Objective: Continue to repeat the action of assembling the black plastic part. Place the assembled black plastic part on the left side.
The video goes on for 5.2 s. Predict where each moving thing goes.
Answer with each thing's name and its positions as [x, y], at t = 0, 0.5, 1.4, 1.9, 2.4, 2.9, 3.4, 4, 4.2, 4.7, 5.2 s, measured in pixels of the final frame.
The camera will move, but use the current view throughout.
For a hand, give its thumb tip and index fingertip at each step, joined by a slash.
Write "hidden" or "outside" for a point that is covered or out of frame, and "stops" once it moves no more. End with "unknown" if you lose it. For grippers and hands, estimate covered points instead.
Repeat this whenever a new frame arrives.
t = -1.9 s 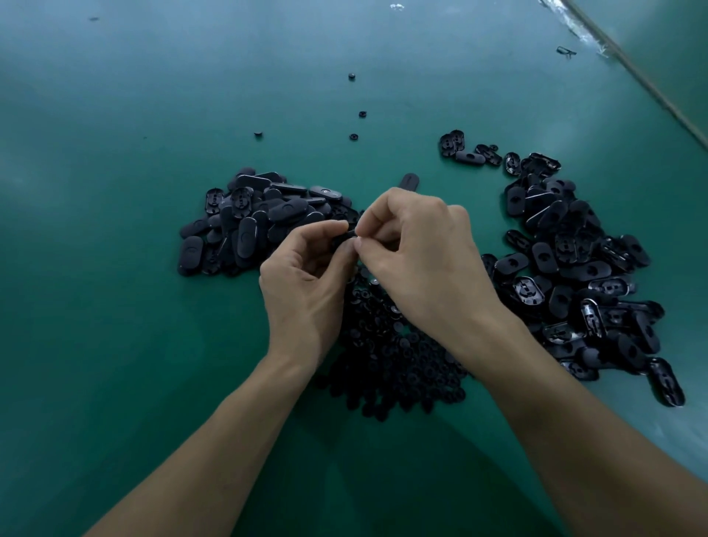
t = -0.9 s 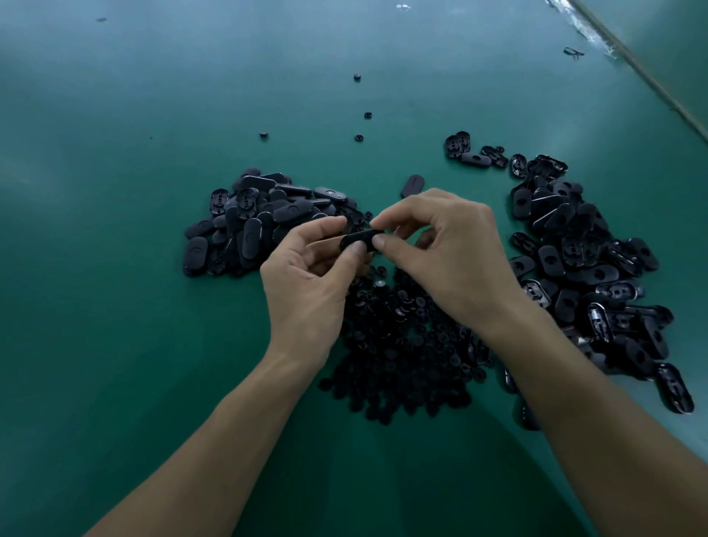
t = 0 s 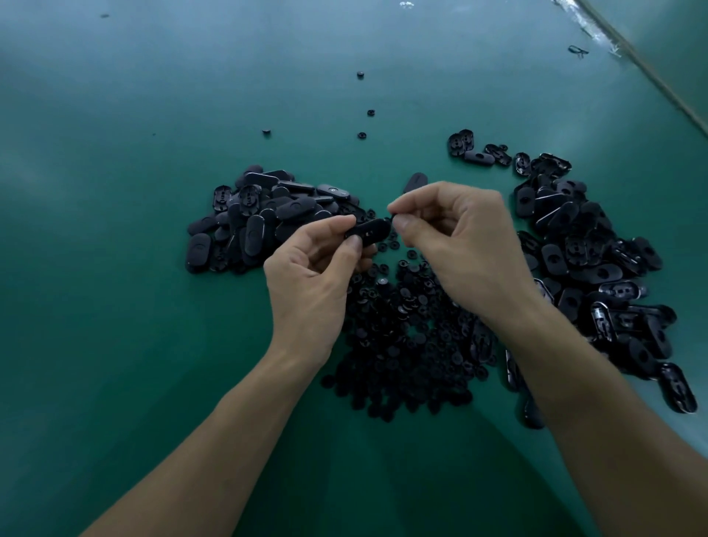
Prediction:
black oval plastic part: [368, 231] [365, 236] [357, 239] [346, 233] [366, 236] [364, 239] [360, 240] [288, 205] [295, 208] stops
black oval plastic part: hidden hidden [468, 240] [468, 240] hidden hidden hidden [450, 225] [447, 209] [376, 241] [379, 239]
left hand: [355, 239]/[355, 221] [366, 246]/[365, 226] [359, 247]/[360, 226] [355, 237]/[352, 219] [366, 241]/[360, 221] [366, 244]/[360, 220] [355, 238]/[350, 223] [329, 234]/[265, 201] [342, 237]/[295, 189] [365, 237]/[364, 226] [379, 248]/[367, 241]
right hand: [395, 218]/[389, 211] [373, 235]/[370, 231] [370, 242]/[366, 234] [368, 245]/[356, 228] [377, 242]/[375, 228] [376, 243]/[375, 237] [396, 227]/[386, 217] [456, 218]/[452, 215] [454, 196]/[448, 210] [385, 234]/[380, 229] [390, 230]/[382, 222]

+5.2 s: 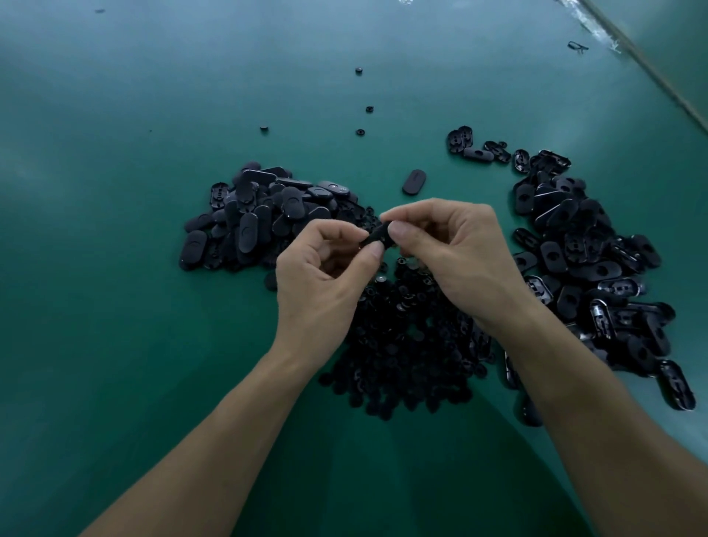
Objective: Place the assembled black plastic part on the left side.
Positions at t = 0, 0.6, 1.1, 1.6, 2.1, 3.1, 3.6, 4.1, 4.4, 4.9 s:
black oval plastic part: [378, 236] [358, 239] [362, 229] [357, 231] [359, 229] [347, 232] [341, 232] [357, 231] [359, 233] [361, 238]
left hand: [378, 245]/[366, 237] [362, 232]/[356, 229] [353, 233]/[344, 222] [353, 235]/[352, 225] [353, 236]/[350, 226] [350, 236]/[349, 223] [350, 233]/[344, 218] [360, 237]/[353, 219] [360, 238]/[355, 220] [364, 240]/[358, 224]
right hand: [389, 226]/[381, 219] [379, 244]/[382, 239] [399, 205]/[402, 221] [365, 228]/[359, 227] [372, 233]/[366, 229] [361, 234]/[353, 225] [365, 230]/[351, 216] [369, 235]/[368, 224] [372, 234]/[369, 228] [373, 241]/[371, 232]

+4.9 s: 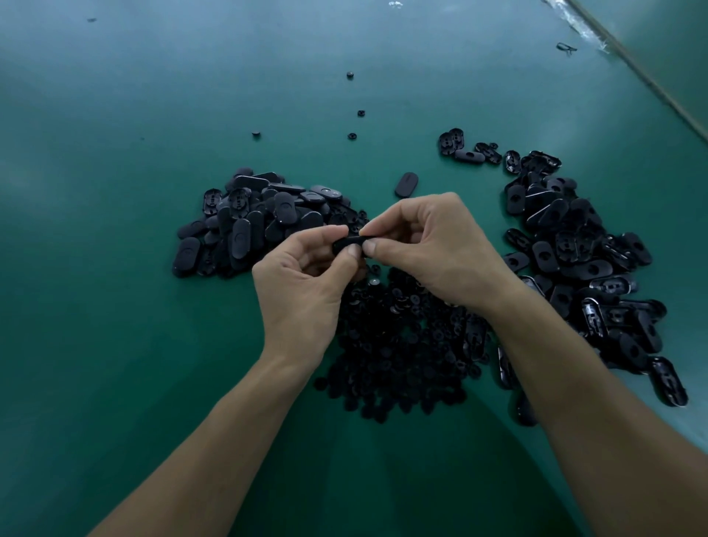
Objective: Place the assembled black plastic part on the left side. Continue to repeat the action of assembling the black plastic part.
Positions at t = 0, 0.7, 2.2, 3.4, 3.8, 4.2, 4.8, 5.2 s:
black oval plastic part with hole: [469, 156] [469, 156] [469, 156] [415, 188] [353, 239] [352, 236] [346, 245] [347, 235]
smooth dark oval plastic cover: [406, 185] [406, 185] [388, 191] stops
glossy black oval plastic shell: [446, 144] [446, 144] [446, 144] [407, 171] stops
glossy black oval plastic shell: [457, 138] [457, 138] [457, 138] [429, 155] [428, 162] stops
left hand: [356, 245]/[349, 230] [348, 241]/[343, 226] [328, 236]/[305, 211] [331, 239]/[333, 234] [350, 236]/[349, 222] [337, 234]/[339, 226] [357, 237]/[354, 222] [337, 230]/[340, 214]
right hand: [365, 246]/[362, 237] [360, 235]/[355, 229] [396, 191]/[395, 177] [414, 195]/[410, 167] [363, 242]/[362, 220] [366, 231]/[362, 226] [383, 218]/[381, 209] [382, 252]/[393, 254]

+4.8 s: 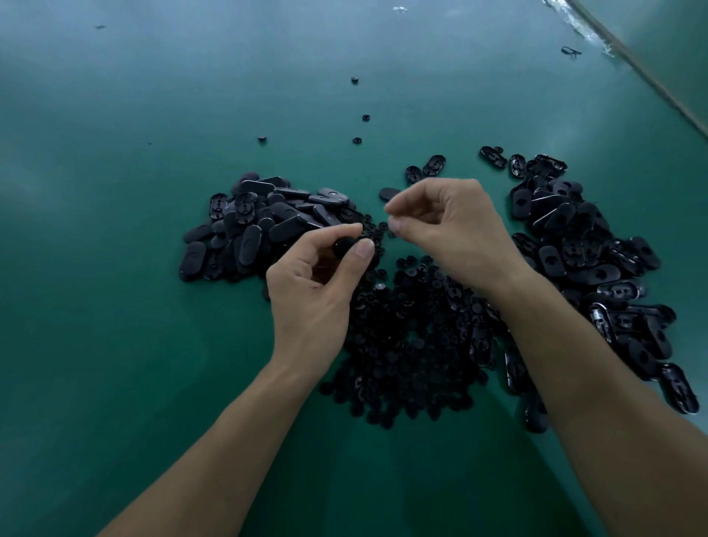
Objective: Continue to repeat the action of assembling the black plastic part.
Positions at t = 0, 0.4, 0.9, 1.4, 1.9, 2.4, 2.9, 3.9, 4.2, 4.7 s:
black oval plastic part with hole: [354, 249] [354, 239] [352, 230] [352, 233] [354, 238] [354, 239] [352, 242] [344, 246] [353, 243] [347, 239]
left hand: [364, 241]/[360, 226] [343, 234]/[346, 218] [342, 238]/[335, 215] [344, 242]/[340, 219] [349, 246]/[346, 224] [357, 248]/[357, 227] [357, 248]/[357, 228] [356, 246]/[352, 237] [357, 246]/[352, 236] [347, 243]/[342, 234]
right hand: [389, 221]/[387, 212] [388, 255]/[399, 257] [399, 216]/[397, 219] [382, 206]/[375, 208] [371, 239]/[364, 230] [367, 239]/[360, 237] [368, 244]/[362, 240] [366, 246]/[347, 234] [369, 241]/[357, 217] [362, 243]/[354, 235]

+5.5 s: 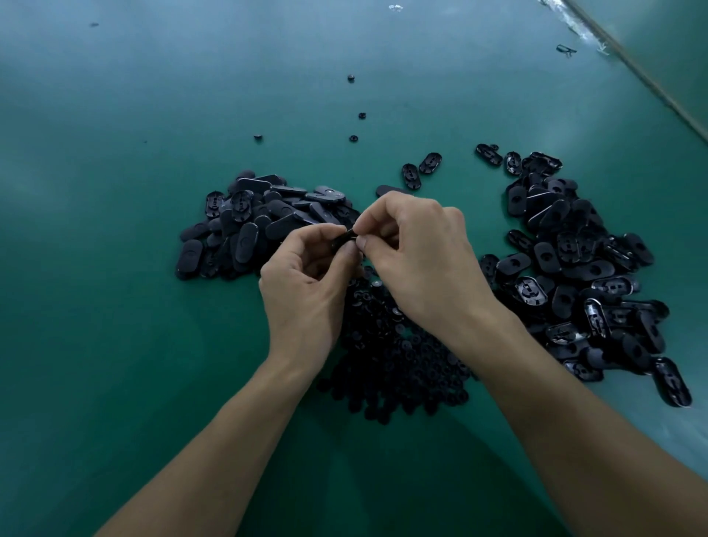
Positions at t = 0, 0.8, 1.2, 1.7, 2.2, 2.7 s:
black oval plastic part with hole: [344, 239] [353, 239] [357, 242] [362, 247] [339, 224] [295, 215]
left hand: [354, 244]/[347, 235] [356, 246]/[348, 230] [358, 249]/[353, 229] [365, 252]/[358, 235] [335, 230]/[331, 213] [298, 202]/[294, 190]
right hand: [363, 233]/[351, 231] [366, 239]/[361, 229] [367, 245]/[366, 238] [375, 249]/[371, 243] [380, 231]/[372, 211] [411, 245]/[401, 233]

